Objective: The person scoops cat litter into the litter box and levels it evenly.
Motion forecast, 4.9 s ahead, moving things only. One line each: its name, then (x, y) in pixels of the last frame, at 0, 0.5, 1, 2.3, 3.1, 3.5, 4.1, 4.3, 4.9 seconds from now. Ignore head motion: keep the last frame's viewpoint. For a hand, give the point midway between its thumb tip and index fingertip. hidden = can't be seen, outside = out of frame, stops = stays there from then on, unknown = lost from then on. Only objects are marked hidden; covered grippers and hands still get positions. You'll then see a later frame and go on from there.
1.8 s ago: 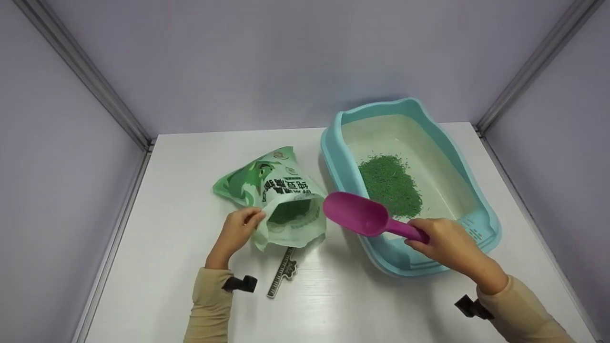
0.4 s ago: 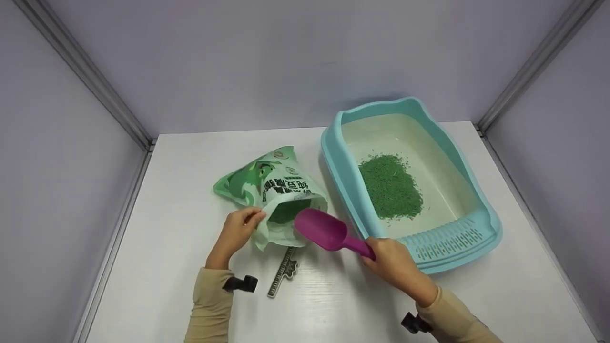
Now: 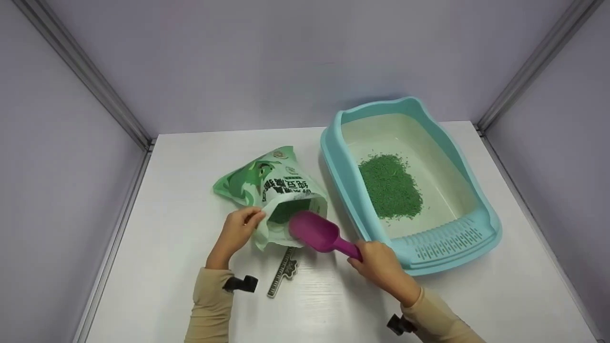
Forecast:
magenta plastic scoop: (321, 234) (317, 234) (317, 232) (308, 223) (305, 221) (304, 220) (307, 225) (309, 227) (314, 232)
right hand: (355, 256) (347, 255) (342, 252) (327, 245) (324, 244) (321, 241) (328, 250) (330, 253) (340, 260)

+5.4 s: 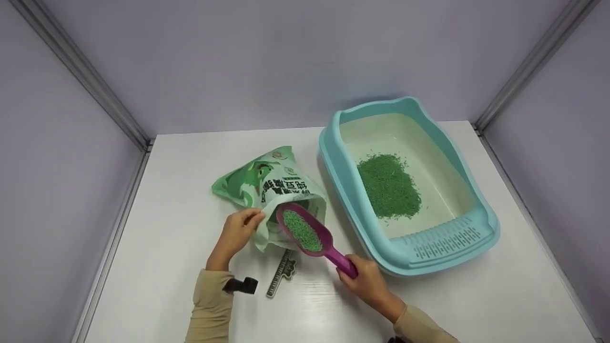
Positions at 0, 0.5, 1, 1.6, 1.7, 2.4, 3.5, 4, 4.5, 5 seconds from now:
magenta plastic scoop: (312, 235) (314, 235) (314, 238) (316, 235) (316, 235) (327, 230) (354, 212) (361, 208) (377, 202) (393, 193)
right hand: (342, 263) (346, 264) (348, 265) (352, 263) (352, 262) (364, 257) (386, 244) (393, 240) (407, 234) (423, 224)

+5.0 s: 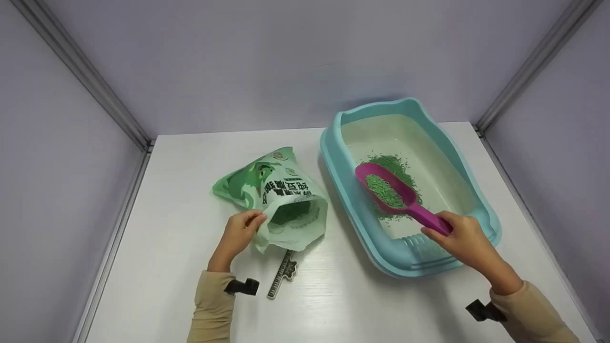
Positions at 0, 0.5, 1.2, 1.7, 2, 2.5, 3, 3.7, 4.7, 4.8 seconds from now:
magenta plastic scoop: (395, 194) (406, 183) (416, 176) (424, 169) (425, 168) (423, 167) (422, 168) (425, 173) (436, 187) (439, 191)
right hand: (425, 226) (437, 214) (445, 204) (449, 195) (447, 193) (445, 189) (441, 185) (440, 185) (454, 193) (458, 196)

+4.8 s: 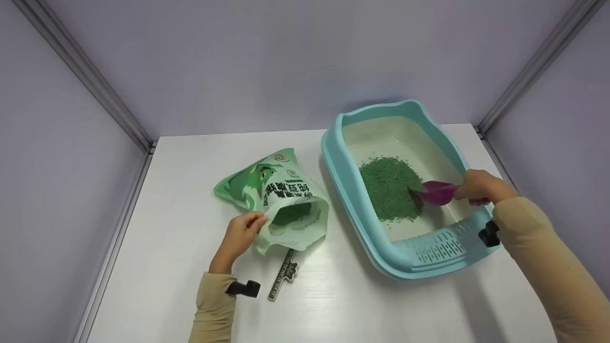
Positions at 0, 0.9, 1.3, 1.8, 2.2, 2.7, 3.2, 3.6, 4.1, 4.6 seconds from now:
magenta plastic scoop: (440, 192) (446, 207) (445, 208) (434, 207) (417, 202) (421, 197) (438, 197) (438, 205) (437, 205) (444, 205)
right hand: (459, 198) (468, 213) (468, 218) (462, 222) (446, 217) (449, 215) (465, 214) (467, 219) (473, 219) (475, 220)

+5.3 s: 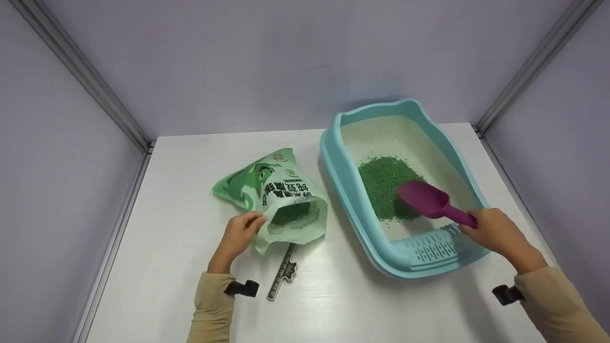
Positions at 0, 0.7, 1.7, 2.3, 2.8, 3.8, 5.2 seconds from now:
magenta plastic scoop: (432, 203) (415, 204) (397, 204) (373, 211) (359, 221) (337, 256) (331, 272)
right hand: (464, 225) (450, 229) (431, 234) (409, 240) (394, 251) (371, 285) (366, 290)

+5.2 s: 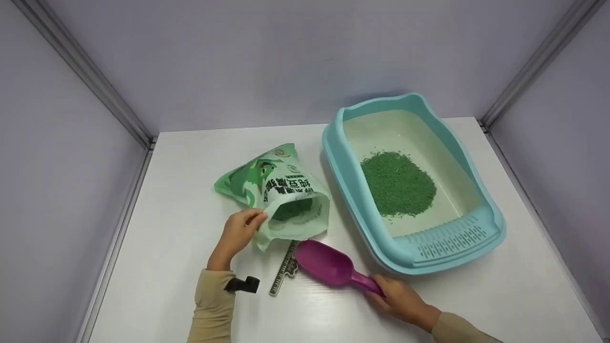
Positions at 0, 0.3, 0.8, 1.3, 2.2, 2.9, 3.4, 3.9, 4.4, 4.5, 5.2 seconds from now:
left hand: (269, 215) (269, 215) (269, 214) (269, 215) (270, 214) (267, 225) (262, 231) (263, 238) (266, 239) stops
right hand: (368, 286) (364, 280) (368, 284) (367, 282) (350, 271) (332, 255) (328, 226) (329, 209) (331, 197) stops

